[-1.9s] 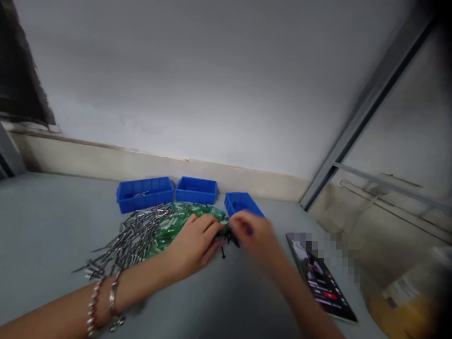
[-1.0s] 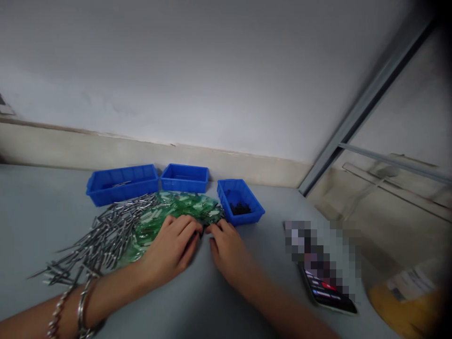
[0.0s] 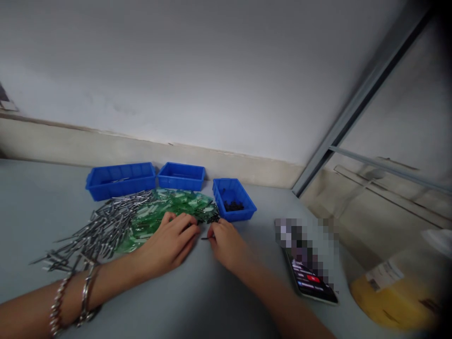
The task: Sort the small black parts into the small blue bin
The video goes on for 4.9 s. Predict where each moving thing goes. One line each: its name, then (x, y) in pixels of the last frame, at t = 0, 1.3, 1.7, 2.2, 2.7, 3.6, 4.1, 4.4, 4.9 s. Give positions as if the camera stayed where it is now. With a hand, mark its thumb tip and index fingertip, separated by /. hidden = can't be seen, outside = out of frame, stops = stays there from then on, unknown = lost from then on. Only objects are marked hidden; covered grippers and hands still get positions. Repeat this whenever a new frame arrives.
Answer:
small black screw-like part: (206, 238) (186, 239) stops
left hand: (193, 235)/(200, 235) (177, 243)/(186, 238) (178, 239)/(183, 241) (177, 240)/(180, 249) (175, 242)/(182, 242) (179, 241)/(184, 247) (178, 241)/(182, 245) (176, 242)/(183, 242) (176, 241)/(182, 239)
right hand: (217, 236)/(209, 238) (188, 238)/(194, 253) (188, 239)/(189, 246) (186, 245)/(185, 246) (186, 240)/(188, 248) (190, 239)/(184, 239) (188, 238)/(185, 235) (190, 236)/(187, 239) (190, 236)/(190, 242)

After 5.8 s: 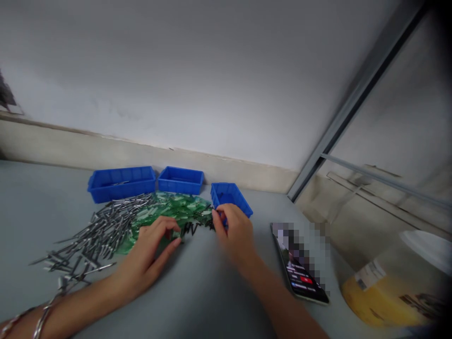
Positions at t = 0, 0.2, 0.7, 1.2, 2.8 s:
small black screw-like part: (214, 209) (223, 204) hidden hidden hidden
left hand: (177, 239)/(180, 233) (177, 240)/(181, 234) (179, 242)/(182, 236) (178, 246)/(184, 241) (176, 252)/(184, 251)
right hand: (214, 212)/(213, 216) (225, 205)/(224, 210) (230, 203)/(232, 211) (260, 199)/(262, 205) (296, 230)/(304, 236)

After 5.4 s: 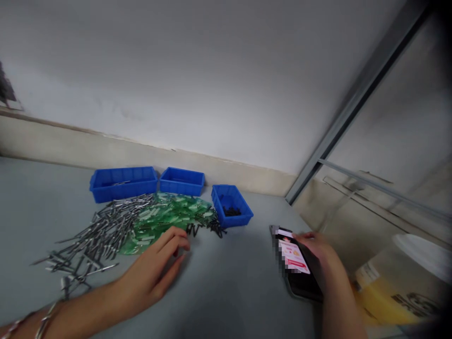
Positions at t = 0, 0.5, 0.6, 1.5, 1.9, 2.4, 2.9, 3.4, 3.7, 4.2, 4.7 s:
small black screw-like part: hidden hidden hidden hidden (197, 229) (201, 231) (188, 242) (184, 241) (186, 240) stops
left hand: (180, 255)/(190, 253) (180, 255)/(190, 254) (179, 256)/(190, 255) (173, 236)/(183, 233) (173, 238)/(185, 236) (177, 239)/(187, 234) (181, 243)/(186, 244) (180, 239)/(184, 240) stops
right hand: (294, 234)/(300, 241) (293, 235)/(300, 241) (292, 235)/(299, 240) (195, 234)/(203, 234) (201, 233)/(201, 232) (204, 235)/(202, 233) (190, 248)/(189, 245) (188, 242)/(189, 250) (190, 240)/(188, 244) (191, 238)/(191, 248) (190, 239)/(188, 240)

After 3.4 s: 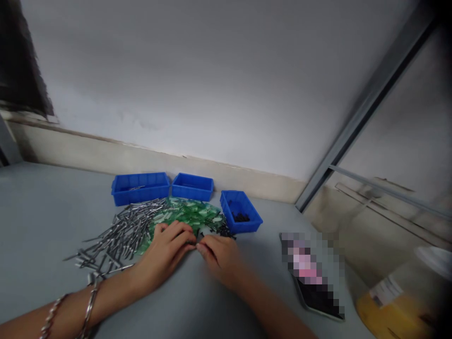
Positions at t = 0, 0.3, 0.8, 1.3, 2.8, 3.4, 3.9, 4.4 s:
left hand: (192, 242)/(196, 243) (193, 244)/(198, 242) (192, 242)/(197, 242) (192, 242)/(197, 244) (191, 243)/(196, 242) (190, 242)/(197, 241) (192, 241)/(197, 233) (192, 244)/(198, 237)
right hand: (200, 246)/(200, 254) (201, 244)/(199, 247) (203, 241)/(202, 251) (202, 242)/(200, 244) (205, 240)/(204, 249) (204, 240)/(201, 249) (248, 211)/(246, 213) (314, 266)/(313, 259)

